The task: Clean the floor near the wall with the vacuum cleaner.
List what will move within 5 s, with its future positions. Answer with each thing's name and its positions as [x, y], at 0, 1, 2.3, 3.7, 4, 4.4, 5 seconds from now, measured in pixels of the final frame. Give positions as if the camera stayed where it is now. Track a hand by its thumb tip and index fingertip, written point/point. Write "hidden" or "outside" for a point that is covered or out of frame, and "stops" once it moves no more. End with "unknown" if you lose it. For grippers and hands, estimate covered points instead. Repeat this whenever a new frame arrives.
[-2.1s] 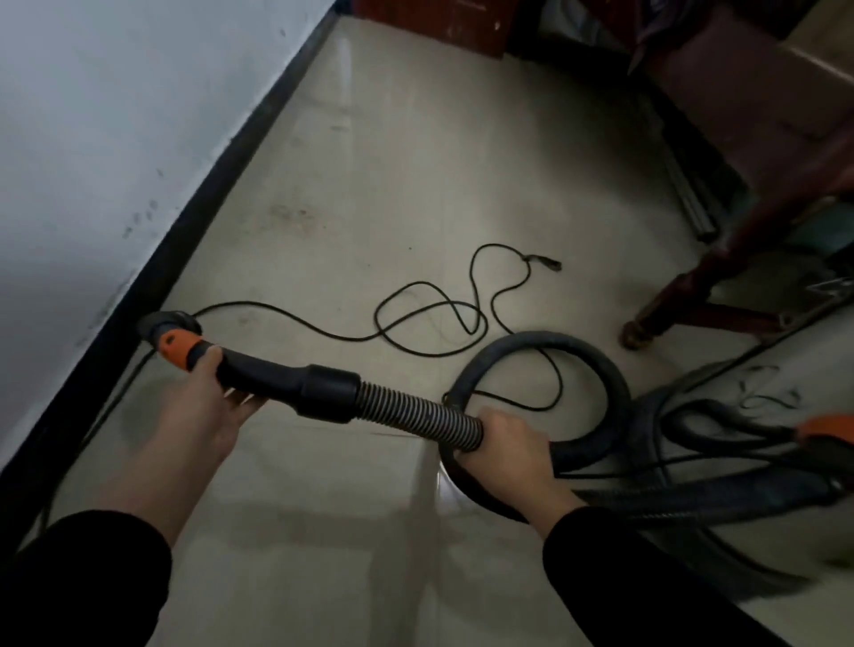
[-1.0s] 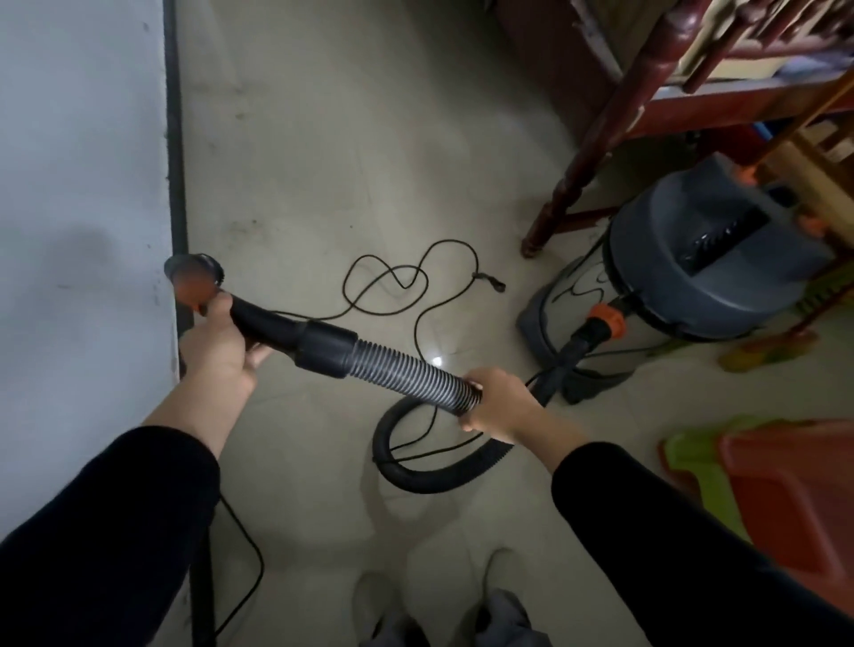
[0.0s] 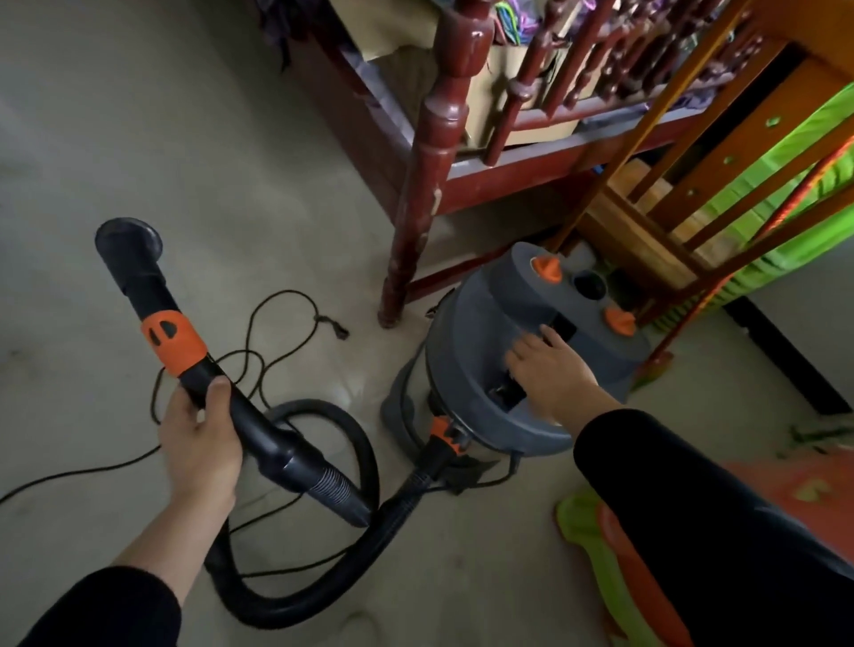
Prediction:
vacuum hose with black and orange nozzle: [247, 420] [112, 522] [161, 495] [171, 536] [171, 530] [196, 509] [202, 510]
gray vacuum cleaner canister: [514, 360] [482, 636] outside hidden hidden hidden hidden
left hand: [213, 378]/[219, 378] [40, 460]/[54, 460] [72, 465]/[88, 453] [158, 527]/[168, 532] [160, 518]/[165, 523] [188, 499]/[193, 502] [193, 499]/[196, 504]
right hand: [527, 375]/[506, 345] [480, 604]/[475, 546] [297, 551]/[310, 492] [183, 555]/[187, 538] [183, 546]/[187, 531] [208, 528]/[211, 509] [215, 526]/[216, 507]

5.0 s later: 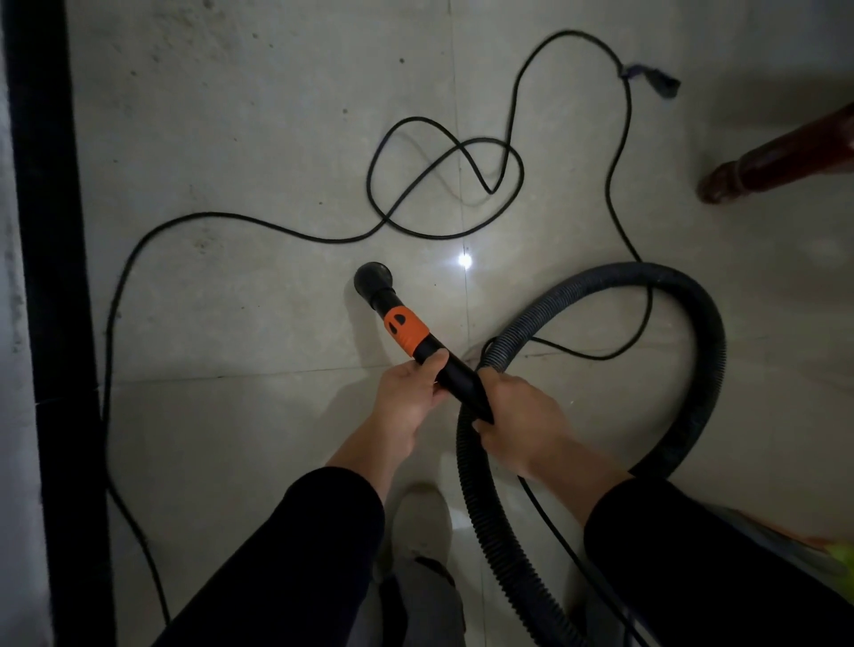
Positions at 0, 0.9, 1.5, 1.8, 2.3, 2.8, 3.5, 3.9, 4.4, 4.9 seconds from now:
vacuum hose with black and orange nozzle: [456, 376] [309, 389] [233, 381] [208, 379] [186, 367] [174, 350] [172, 406] [174, 429] [193, 363] [224, 340]
left hand: [444, 352]/[447, 362] [291, 367]/[297, 377] [211, 365]/[226, 374] [186, 364]/[202, 369] [157, 354]/[176, 359] [145, 334]/[160, 342] [145, 397]/[162, 398] [145, 422]/[169, 420] [161, 347]/[174, 354] [198, 322]/[209, 333]
right hand: [475, 413]/[477, 383] [329, 420]/[331, 391] [258, 406]/[253, 377] [235, 400]/[230, 373] [218, 392]/[210, 366] [203, 372]/[199, 351] [209, 421]/[194, 408] [215, 436]/[199, 422] [232, 385]/[219, 365] [261, 362]/[251, 346]

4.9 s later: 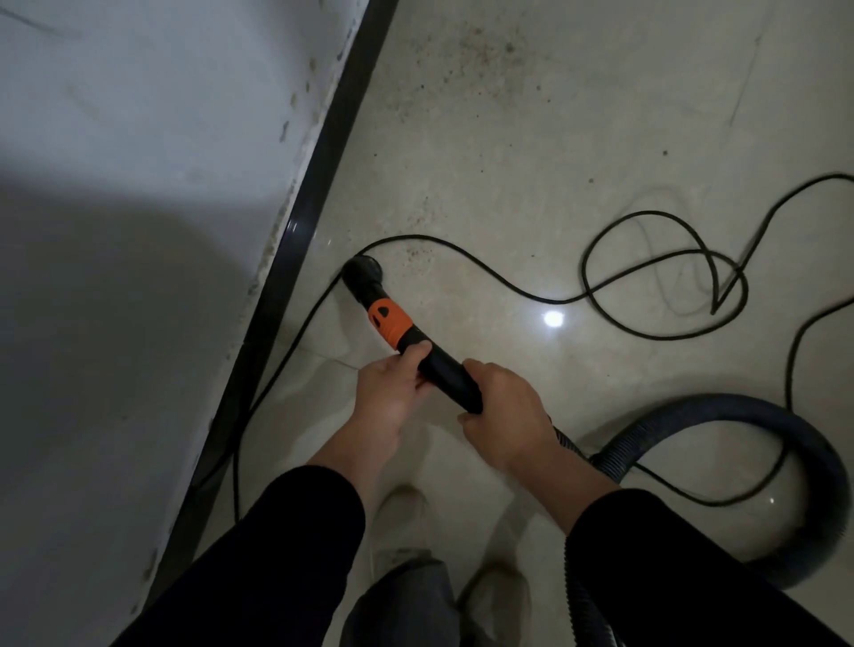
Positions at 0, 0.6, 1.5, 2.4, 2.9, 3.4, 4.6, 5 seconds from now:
vacuum hose with black and orange nozzle: [444, 371] [477, 382] [574, 408] [507, 340] [461, 336] [428, 308] [473, 314] [507, 316]
left hand: [427, 344]/[433, 358] [463, 354]/[467, 365] [563, 379]/[564, 391] [494, 312]/[495, 325] [444, 313]/[449, 325] [408, 282]/[417, 293] [457, 287]/[462, 302] [492, 288]/[493, 304]
right hand: [469, 407]/[466, 387] [500, 423]/[497, 399] [602, 453]/[600, 436] [530, 377]/[525, 353] [488, 371]/[477, 343] [456, 343]/[445, 315] [496, 351]/[493, 324] [530, 353]/[526, 328]

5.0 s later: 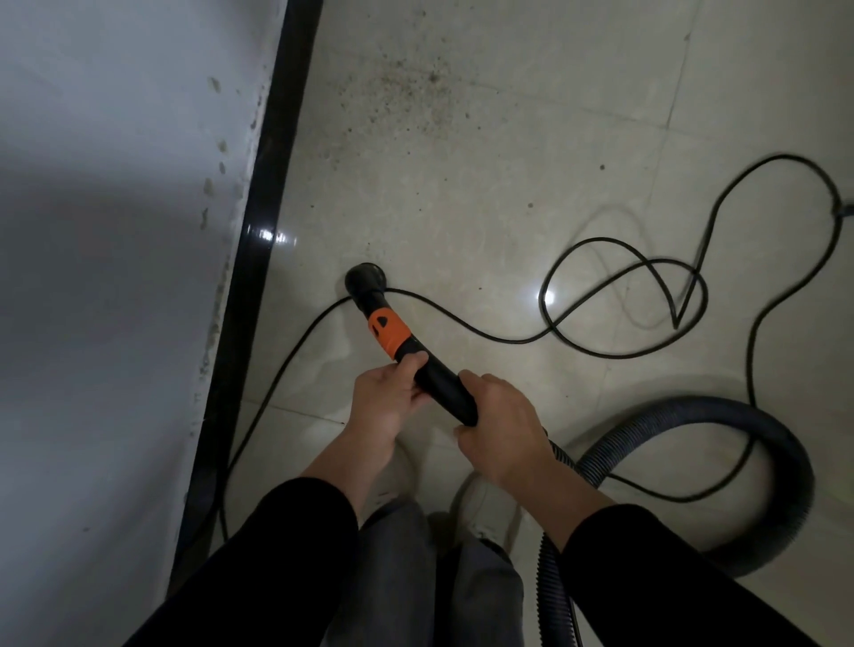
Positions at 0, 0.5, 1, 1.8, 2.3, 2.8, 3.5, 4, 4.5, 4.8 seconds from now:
vacuum hose with black and orange nozzle: [440, 382] [501, 392] [570, 411] [601, 367] [609, 328] [641, 284] [634, 249] [597, 250] [554, 261] [539, 269]
left hand: [423, 355]/[429, 367] [486, 365]/[488, 381] [556, 380]/[556, 395] [591, 335]/[589, 355] [602, 297]/[597, 314] [639, 251]/[623, 268] [634, 217]/[618, 239] [591, 218]/[581, 238] [545, 234]/[535, 249] [528, 245]/[520, 253]
right hand: [462, 419]/[458, 394] [524, 440]/[527, 421] [589, 462]/[597, 446] [611, 412]/[618, 394] [612, 370]/[618, 353] [647, 335]/[656, 325] [637, 298]/[642, 283] [612, 300]/[609, 283] [571, 308]/[557, 284] [561, 315]/[543, 290]

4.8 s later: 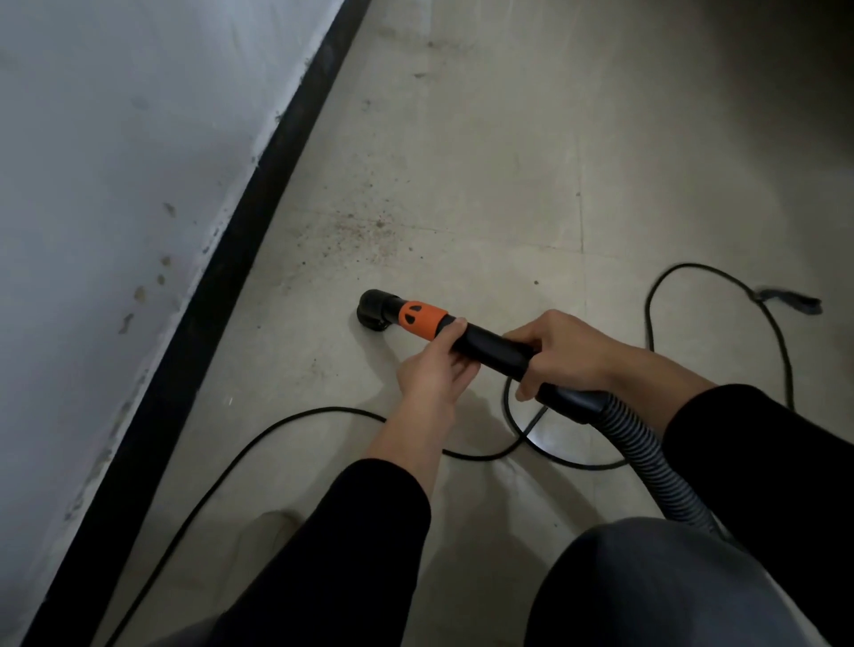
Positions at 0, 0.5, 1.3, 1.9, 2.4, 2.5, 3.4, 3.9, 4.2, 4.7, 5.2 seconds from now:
vacuum hose with black and orange nozzle: [486, 347] [483, 372] [428, 385] [370, 388] [329, 397] [330, 398] [349, 357] [393, 360] [422, 360] [440, 363] [396, 341]
left hand: [471, 324]/[465, 337] [463, 349]/[460, 359] [407, 368]/[405, 381] [349, 373]/[347, 387] [309, 382]/[306, 395] [308, 384]/[306, 397] [326, 339]/[327, 350] [372, 339]/[372, 349] [401, 339]/[400, 349] [418, 341]/[417, 353] [377, 320]/[377, 329]
right hand: [518, 395]/[493, 366] [529, 417]/[487, 382] [479, 424]/[437, 393] [420, 422]/[378, 396] [384, 429]/[343, 410] [383, 430]/[340, 411] [387, 396]/[365, 372] [431, 403]/[407, 377] [462, 404]/[434, 375] [478, 410]/[449, 379] [425, 382]/[408, 358]

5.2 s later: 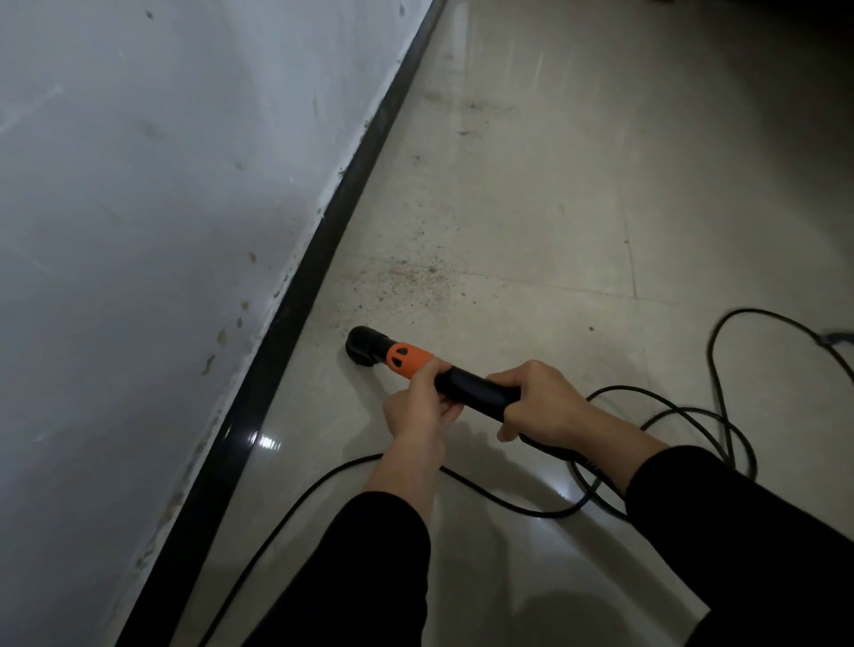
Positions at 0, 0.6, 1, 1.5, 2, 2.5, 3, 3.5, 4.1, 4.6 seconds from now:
vacuum hose with black and orange nozzle: [470, 390] [425, 379] [425, 351] [427, 351] [414, 337] [437, 344] [464, 355] [500, 362] [553, 371] [584, 374]
left hand: [451, 367]/[448, 376] [406, 358]/[402, 367] [405, 331]/[401, 340] [409, 330]/[405, 338] [396, 315]/[393, 323] [421, 323]/[418, 332] [448, 335]/[444, 346] [482, 340]/[479, 350] [537, 348]/[532, 357] [568, 346]/[561, 358]
right hand: [502, 433]/[481, 408] [454, 421]/[433, 394] [451, 390]/[429, 364] [454, 386]/[431, 361] [431, 375]/[420, 354] [460, 382]/[441, 360] [490, 396]/[464, 369] [525, 403]/[496, 370] [579, 418]/[550, 384] [609, 421]/[582, 388]

